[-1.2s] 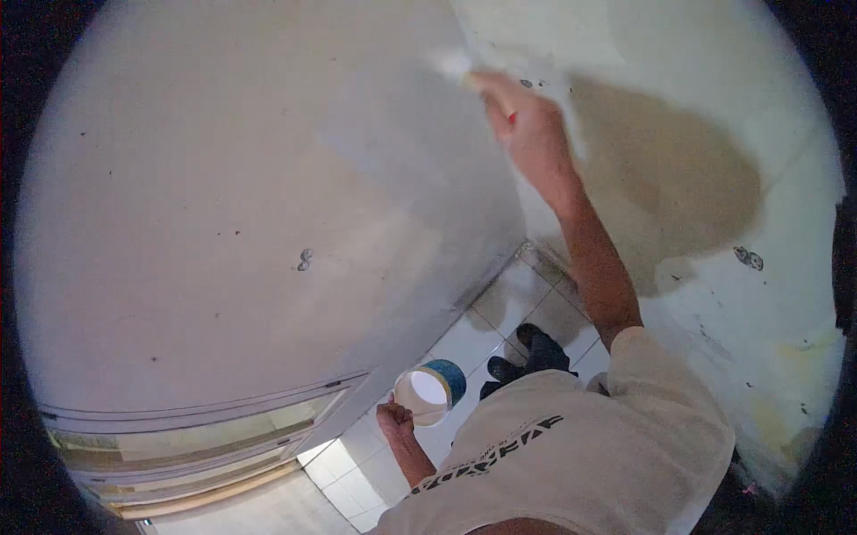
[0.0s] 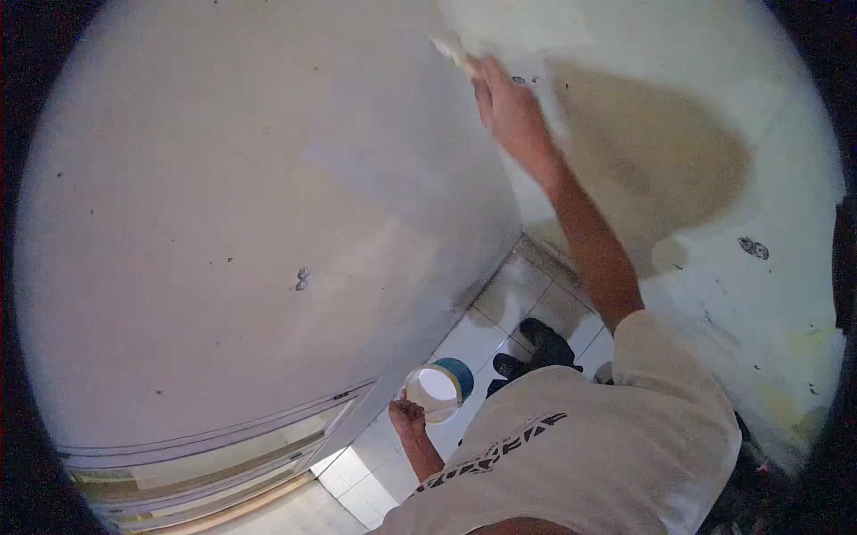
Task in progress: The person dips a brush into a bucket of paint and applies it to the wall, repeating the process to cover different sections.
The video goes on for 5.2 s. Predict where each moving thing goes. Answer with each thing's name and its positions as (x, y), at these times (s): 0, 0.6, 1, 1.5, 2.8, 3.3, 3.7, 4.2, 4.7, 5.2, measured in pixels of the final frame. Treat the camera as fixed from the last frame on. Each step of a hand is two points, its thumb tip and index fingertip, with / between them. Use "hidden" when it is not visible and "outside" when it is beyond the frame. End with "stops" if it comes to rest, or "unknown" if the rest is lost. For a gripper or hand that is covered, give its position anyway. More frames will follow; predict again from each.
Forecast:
paint brush with red-tipped handle: (467, 64) (449, 55) (484, 144) (482, 164) (381, 437) (401, 428) (411, 424) (429, 433) (439, 424) (437, 433)
small teal paint bucket: (438, 388) (439, 384) (441, 386) (444, 383) (397, 474) (383, 480) (382, 471) (415, 422) (399, 445) (404, 448)
left hand: (398, 400)/(404, 390) (401, 400)/(406, 390) (404, 396)/(409, 385) (411, 406)/(414, 399) (360, 485)/(364, 470) (350, 478)/(354, 464) (358, 469)/(365, 461) (384, 420)/(394, 412) (372, 440)/(381, 437) (379, 443)/(387, 431)
right hand: (483, 87)/(483, 72) (467, 72)/(459, 41) (505, 149)/(503, 143) (487, 174)/(480, 157) (377, 427)/(378, 426) (393, 455)/(394, 448) (411, 423)/(412, 419) (431, 437)/(429, 432) (443, 426)/(437, 422) (439, 434)/(434, 431)

